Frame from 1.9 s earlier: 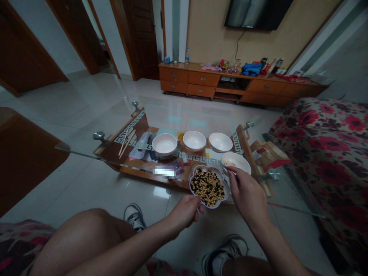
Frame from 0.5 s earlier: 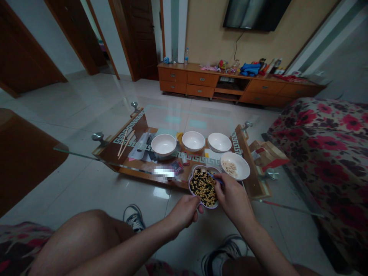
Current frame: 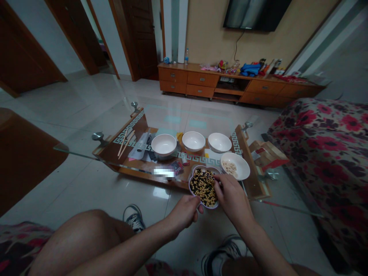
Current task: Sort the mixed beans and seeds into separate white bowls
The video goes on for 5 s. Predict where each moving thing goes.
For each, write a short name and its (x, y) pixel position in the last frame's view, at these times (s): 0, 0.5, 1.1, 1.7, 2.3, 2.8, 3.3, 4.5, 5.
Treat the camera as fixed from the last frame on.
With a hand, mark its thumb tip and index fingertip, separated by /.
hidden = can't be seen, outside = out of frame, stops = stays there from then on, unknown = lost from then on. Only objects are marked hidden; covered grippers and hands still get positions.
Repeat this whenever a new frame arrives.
purple tweezers: (216, 179) (210, 178) (211, 177) (213, 176) (212, 177) (211, 177) (217, 177) (225, 172) (222, 178)
right hand: (217, 182)/(213, 178) (214, 183)/(209, 178) (214, 183)/(209, 176) (216, 181)/(212, 175) (217, 181)/(212, 175) (216, 182)/(211, 176) (221, 181)/(215, 174) (228, 176)/(226, 169) (223, 180)/(221, 178)

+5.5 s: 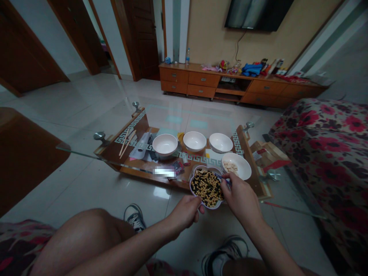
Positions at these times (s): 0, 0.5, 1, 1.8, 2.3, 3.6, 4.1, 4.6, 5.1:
purple tweezers: (223, 178) (214, 179) (213, 179) (211, 180) (220, 175) (231, 175) (232, 175) (225, 177) (208, 180)
right hand: (223, 180)/(223, 178) (215, 181)/(215, 181) (213, 181)/(212, 179) (213, 181)/(211, 180) (219, 177)/(217, 175) (231, 177)/(233, 176) (233, 176)/(234, 176) (223, 177)/(223, 176) (209, 180)/(208, 180)

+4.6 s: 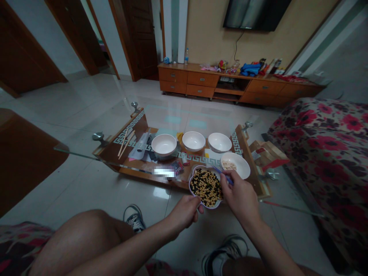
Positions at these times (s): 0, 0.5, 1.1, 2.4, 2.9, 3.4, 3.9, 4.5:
purple tweezers: (224, 176) (207, 180) (206, 179) (237, 171) (218, 189) (220, 183) (212, 181) (210, 182)
right hand: (222, 176)/(222, 175) (209, 180)/(207, 179) (208, 181)/(205, 179) (236, 173)/(236, 172) (219, 188)/(221, 191) (221, 182)/(222, 184) (215, 183)/(213, 184) (213, 184)/(211, 185)

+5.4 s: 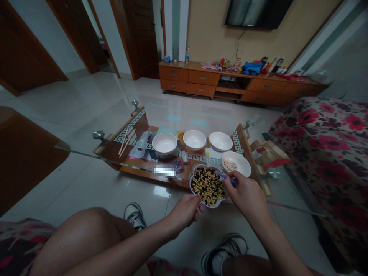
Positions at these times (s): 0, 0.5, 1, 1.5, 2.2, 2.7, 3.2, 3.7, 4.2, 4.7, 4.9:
purple tweezers: (227, 179) (218, 186) (220, 179) (218, 179) (218, 178) (223, 174) (211, 184) (213, 181) (210, 185) stops
left hand: (200, 193)/(202, 209) (200, 192)/(202, 208) (201, 193)/(203, 208) (201, 188)/(204, 203) (202, 186)/(203, 200) (201, 186)/(203, 200) (199, 186)/(202, 198) stops
right hand: (227, 177)/(226, 179) (222, 182)/(219, 185) (221, 180)/(218, 181) (222, 179)/(219, 180) (220, 178)/(218, 180) (224, 175)/(223, 176) (212, 185)/(210, 188) (216, 181)/(214, 183) (215, 184)/(211, 186) stops

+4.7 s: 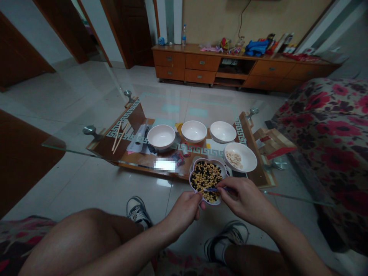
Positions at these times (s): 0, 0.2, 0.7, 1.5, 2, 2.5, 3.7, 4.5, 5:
purple tweezers: (215, 189) (215, 189) (214, 188) (229, 172) (247, 162) (231, 170) (215, 185) (213, 180) (213, 180)
right hand: (221, 189)/(216, 193) (221, 188)/(216, 194) (219, 187)/(217, 192) (234, 177)/(230, 173) (251, 167)/(250, 165) (234, 173)/(232, 171) (219, 189)/(214, 188) (220, 186)/(216, 182) (220, 186)/(215, 182)

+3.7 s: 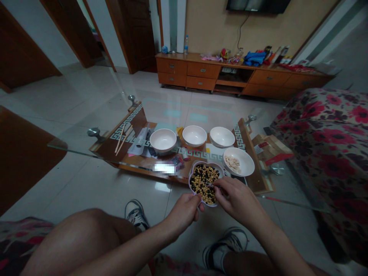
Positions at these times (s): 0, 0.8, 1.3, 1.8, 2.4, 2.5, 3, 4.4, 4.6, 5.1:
purple tweezers: (213, 185) (212, 180) (212, 180) (215, 177) (248, 164) (249, 164) (231, 179) (228, 189) (229, 185) (229, 183)
right hand: (217, 188)/(212, 187) (218, 185)/(214, 182) (218, 185)/(213, 182) (221, 183)/(217, 178) (254, 170)/(252, 166) (254, 170)/(253, 166) (233, 179)/(232, 181) (232, 187)/(233, 190) (232, 184)/(233, 187) (234, 184)/(234, 183)

